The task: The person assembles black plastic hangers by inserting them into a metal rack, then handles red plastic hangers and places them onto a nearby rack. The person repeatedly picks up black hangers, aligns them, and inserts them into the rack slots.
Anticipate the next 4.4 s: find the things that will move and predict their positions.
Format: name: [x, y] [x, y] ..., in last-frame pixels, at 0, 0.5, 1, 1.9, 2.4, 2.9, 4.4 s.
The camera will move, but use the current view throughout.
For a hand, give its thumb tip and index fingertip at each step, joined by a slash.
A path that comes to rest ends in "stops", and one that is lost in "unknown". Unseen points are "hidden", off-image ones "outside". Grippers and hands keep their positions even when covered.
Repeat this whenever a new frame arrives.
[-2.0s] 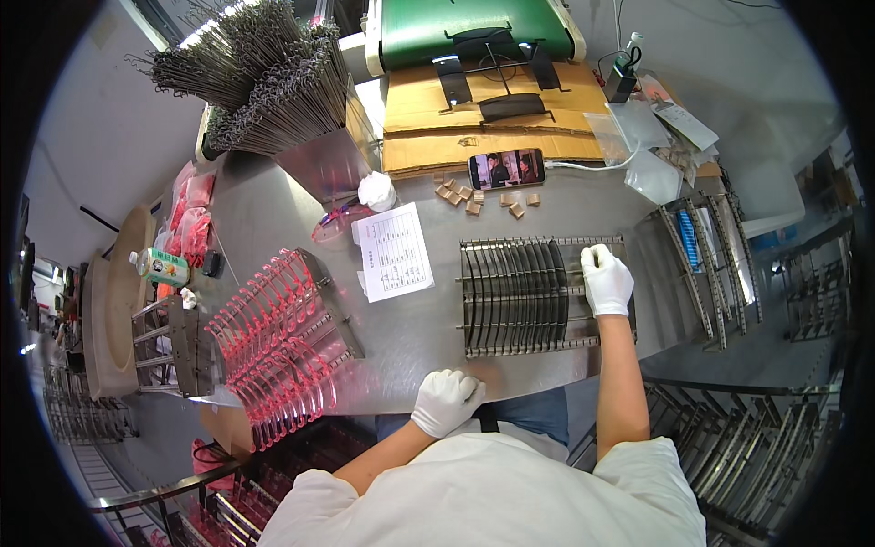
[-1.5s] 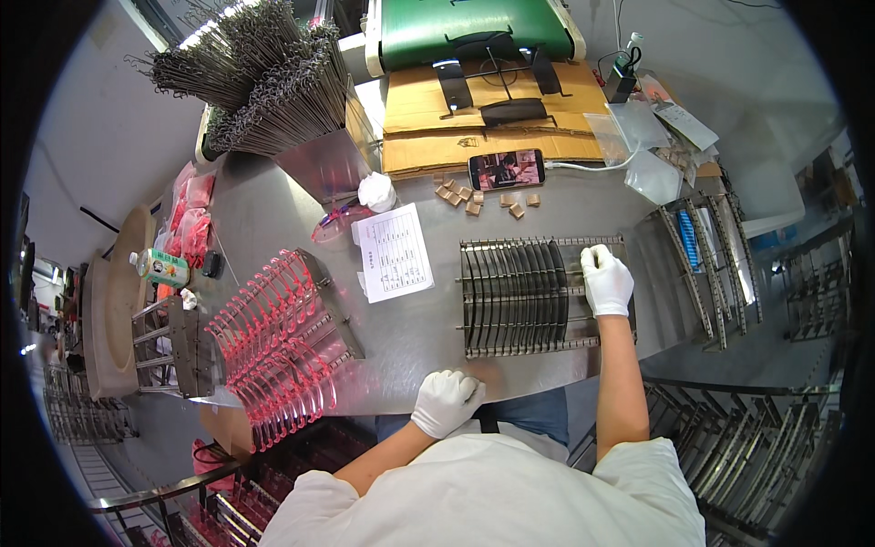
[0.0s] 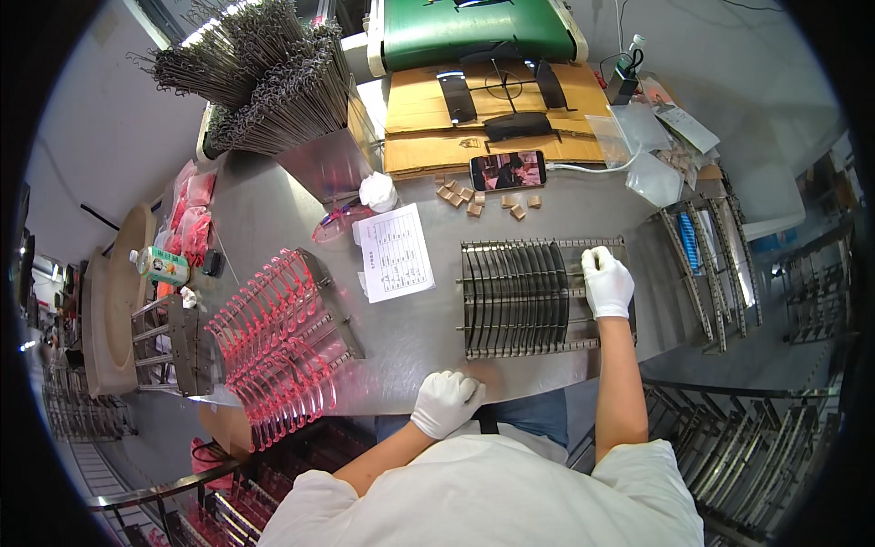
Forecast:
black cross-and-ring plastic runner: [503, 86] [503, 86] [503, 86] [503, 86] [492, 83] [465, 31] [457, 263]
dark visor lens: [518, 127] [518, 127] [518, 127] [518, 127] [501, 123] [481, 84] outside
dark visor lens: [551, 88] [551, 88] [551, 88] [551, 88] [531, 77] [517, 25] [667, 4]
dark visor lens: [489, 52] [489, 52] [489, 52] [489, 52] [477, 56] outside [78, 193]
dark visor lens: [458, 98] [458, 98] [458, 98] [458, 98] [451, 97] [418, 33] [319, 438]
left hand: [477, 386]/[469, 392] [477, 385]/[470, 392] [478, 386]/[470, 392] [478, 385]/[471, 390] [482, 391]/[472, 396] [487, 391]/[473, 394] [545, 275]/[466, 64]
right hand: [588, 252]/[593, 261] [588, 251]/[593, 260] [588, 252]/[594, 260] [603, 231]/[602, 231] [536, 159]/[517, 130] [534, 121]/[527, 88] [631, 340]/[661, 279]

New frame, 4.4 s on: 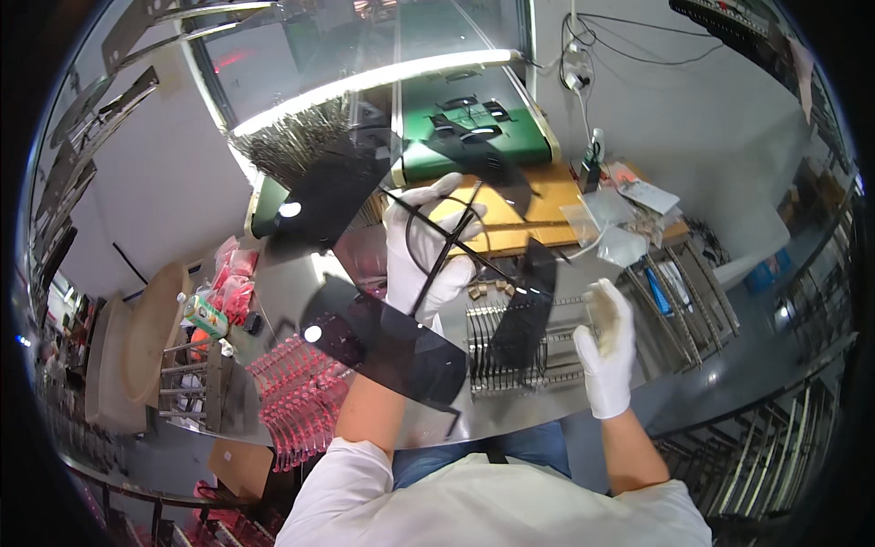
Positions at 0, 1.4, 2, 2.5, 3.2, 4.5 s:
black cross-and-ring plastic runner: [450, 239] [378, 301] [376, 305] [427, 291] [402, 298] [389, 290]
dark visor lens: [524, 312] [555, 331] [553, 334] [549, 337] [549, 337] hidden
dark visor lens: [481, 167] [424, 237] [419, 239] [472, 231] [558, 321] [545, 306]
dark visor lens: [328, 194] [318, 229] [315, 231] [376, 218] [401, 206] [379, 208]
dark visor lens: [383, 342] [308, 379] [307, 384] [344, 349] [309, 305] [301, 307]
left hand: [490, 264]/[455, 183] [382, 299]/[371, 256] [362, 280]/[374, 260] [425, 293]/[426, 252] [372, 291]/[414, 254] [368, 289]/[396, 253]
right hand: [573, 329]/[583, 284] [556, 333]/[554, 320] [553, 335]/[552, 332] [534, 322]/[556, 259] [559, 327]/[553, 344] [526, 284]/[526, 253]

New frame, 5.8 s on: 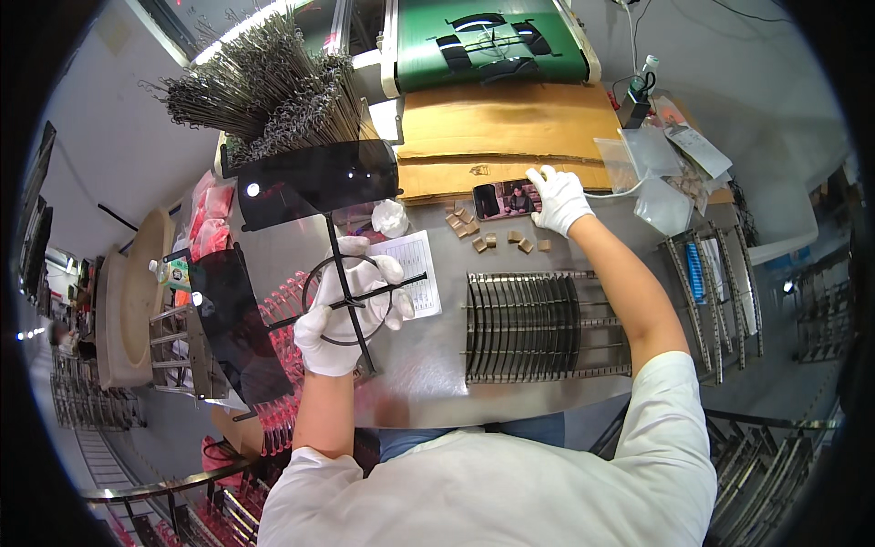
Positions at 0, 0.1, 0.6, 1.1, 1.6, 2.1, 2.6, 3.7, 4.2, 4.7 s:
black cross-and-ring plastic runner: [349, 301] [349, 301] [455, 339] [406, 369] [455, 354] [360, 321] hidden hidden hidden hidden
black cross-and-ring plastic runner: [492, 46] [492, 46] [492, 46] [492, 46] [492, 46] [492, 46] hidden [500, 59] [588, 167] [608, 356]
dark visor lens: [317, 182] [317, 183] [512, 222] [599, 306] [583, 333] [583, 333] hidden hidden hidden hidden
dark visor lens: [237, 325] [236, 326] [344, 245] [314, 270] [382, 237] [629, 305] [594, 314] hidden hidden hidden
dark visor lens: [507, 70] [507, 70] [507, 70] [507, 70] [507, 70] [507, 70] hidden [519, 97] [645, 254] [592, 458]
dark visor lens: [532, 38] [532, 38] [532, 38] hidden hidden hidden hidden [548, 56] [609, 106] [669, 292]
dark visor lens: [477, 22] [477, 22] [477, 22] hidden hidden hidden hidden [489, 40] [490, 114] [641, 150]
dark visor lens: [454, 53] [454, 53] [454, 53] [454, 53] [454, 53] [454, 53] hidden [462, 76] [519, 259] [576, 239]
left hand: [310, 312]/[361, 239] [310, 309]/[362, 237] [381, 276]/[493, 280] [332, 335]/[459, 356] [443, 288]/[503, 351] [339, 295]/[368, 290] [746, 227]/[710, 106] [469, 394]/[454, 396] [448, 312]/[435, 271] [583, 340]/[630, 270]
right hand: [536, 215]/[533, 171] [536, 216]/[533, 172] [515, 284]/[527, 192] [603, 310]/[583, 322] [569, 320]/[599, 279] [631, 312]/[612, 299] [588, 309]/[585, 311] [524, 87]/[521, 90] [655, 277]/[654, 253] [561, 313]/[566, 271]

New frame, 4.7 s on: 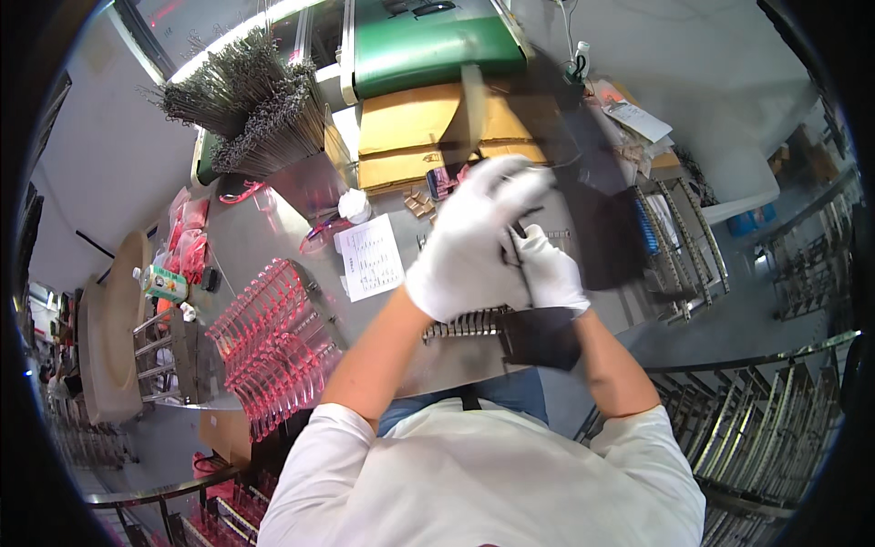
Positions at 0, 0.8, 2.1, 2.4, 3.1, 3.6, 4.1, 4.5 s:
black cross-and-ring plastic runner: [511, 212] [293, 236] [360, 237] [439, 266] [393, 267] [488, 354] hidden hidden
dark visor lens: [541, 336] [547, 267] hidden hidden hidden hidden hidden hidden
dark visor lens: [606, 226] [352, 152] [549, 269] hidden hidden hidden hidden hidden
dark visor lens: [547, 103] [187, 189] [368, 121] [470, 172] [555, 268] hidden hidden hidden
dark visor lens: [468, 137] [249, 363] [247, 230] [322, 209] [323, 173] [500, 252] [571, 260] [566, 266]
left hand: [520, 257]/[538, 178] [322, 272]/[257, 195] [293, 224]/[382, 171] [371, 222]/[460, 229] [333, 209]/[426, 256] [490, 331]/[480, 363] [186, 130]/[232, 62] [502, 138]/[505, 100]
right hand: [507, 256]/[505, 220] [542, 263]/[532, 274] [537, 284]/[540, 269] [523, 251]/[553, 172] [553, 267]/[544, 289] [522, 293]/[498, 232] [573, 257]/[559, 278] [560, 261]/[551, 284]

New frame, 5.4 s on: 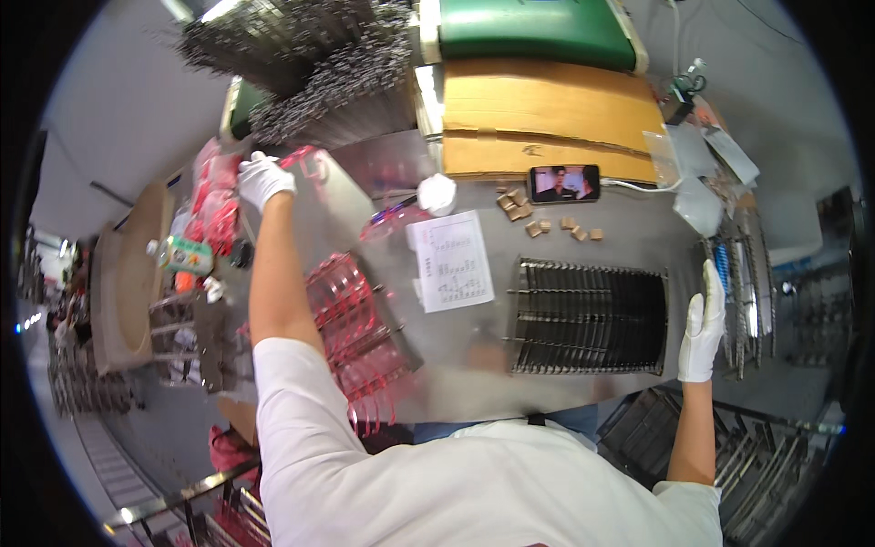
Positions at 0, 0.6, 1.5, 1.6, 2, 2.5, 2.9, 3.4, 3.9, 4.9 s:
pink curved plastic runner: [298, 159] [242, 215] [535, 393] [573, 151] outside [324, 356] [353, 429] [256, 420] [288, 417] [318, 423]
pink transparent glasses frame: hidden hidden [225, 389] [282, 162] outside [175, 383] [293, 429] [261, 426] [300, 384] [381, 398]
pink transparent glasses frame: [314, 164] [268, 199] [730, 334] [695, 213] [681, 143] [489, 320] [435, 437] [409, 365] [393, 365] hidden
left hand: [288, 171]/[272, 161] [208, 219]/[216, 217] [237, 520]/[265, 434] [86, 473]/[100, 337] unknown
right hand: [696, 295]/[709, 265] [625, 312]/[618, 291] [642, 287]/[619, 266] [713, 204]/[658, 214] [734, 96]/[695, 106] [474, 377]/[464, 361] [409, 446]/[372, 434] [393, 363]/[394, 364] [387, 360]/[394, 363] [351, 411]/[344, 388]

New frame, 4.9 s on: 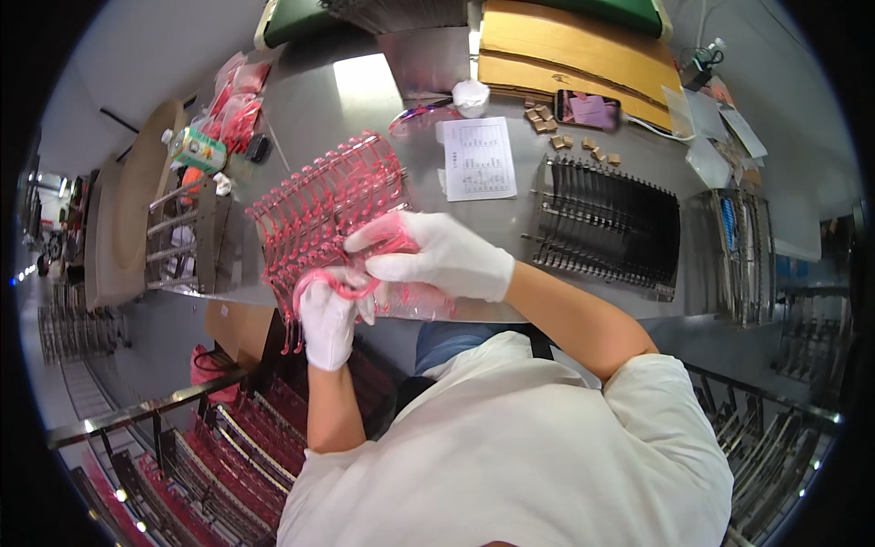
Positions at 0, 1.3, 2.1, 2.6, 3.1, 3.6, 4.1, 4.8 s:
metal rack of pink frames: [339, 232] [339, 232] [339, 232] [365, 225] [356, 233] [347, 227] stops
thin metal wire rod: hidden hidden hidden [49, 304] [255, 313] [293, 310] [276, 320] [310, 305]
left hand: [343, 283]/[361, 279] outside outside [39, 298]/[43, 284] [239, 310]/[244, 308] [263, 316]/[269, 311] [287, 305]/[296, 301] [283, 312]/[292, 303]
right hand: [376, 254]/[368, 238] [431, 263]/[428, 222] [430, 253]/[425, 212] [455, 233]/[456, 210] [432, 185]/[415, 163] [344, 298]/[311, 295] [348, 294]/[314, 293] [441, 236]/[403, 231]

